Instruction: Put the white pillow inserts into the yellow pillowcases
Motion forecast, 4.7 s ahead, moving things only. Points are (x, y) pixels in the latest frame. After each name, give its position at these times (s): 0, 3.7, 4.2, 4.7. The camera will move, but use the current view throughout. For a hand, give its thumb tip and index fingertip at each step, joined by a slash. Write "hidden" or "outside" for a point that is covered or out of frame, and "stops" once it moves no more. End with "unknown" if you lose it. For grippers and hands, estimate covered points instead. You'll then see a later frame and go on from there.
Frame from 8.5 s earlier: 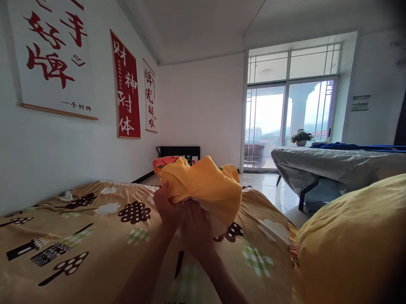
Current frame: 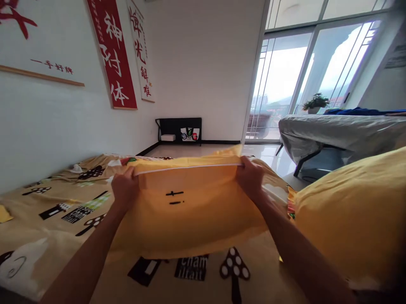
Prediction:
yellow pillowcase: (190, 207) (179, 188) (178, 194) (230, 127)
white pillow insert: (187, 171) (167, 233) (164, 231) hidden
right hand: (237, 171)/(234, 172) (294, 110)/(298, 124) (277, 111)/(278, 117) outside/(272, 26)

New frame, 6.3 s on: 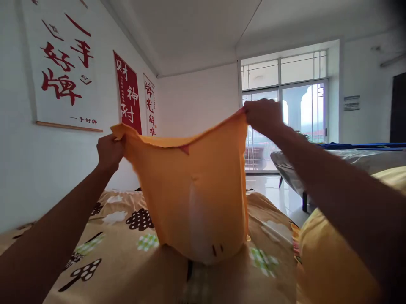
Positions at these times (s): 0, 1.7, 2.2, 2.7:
yellow pillowcase: (193, 190) (186, 270) (180, 154) (172, 184)
white pillow insert: (199, 221) (191, 235) hidden hidden
left hand: (127, 134)/(122, 138) outside/(165, 265) (141, 151)/(142, 156) (130, 147)/(127, 153)

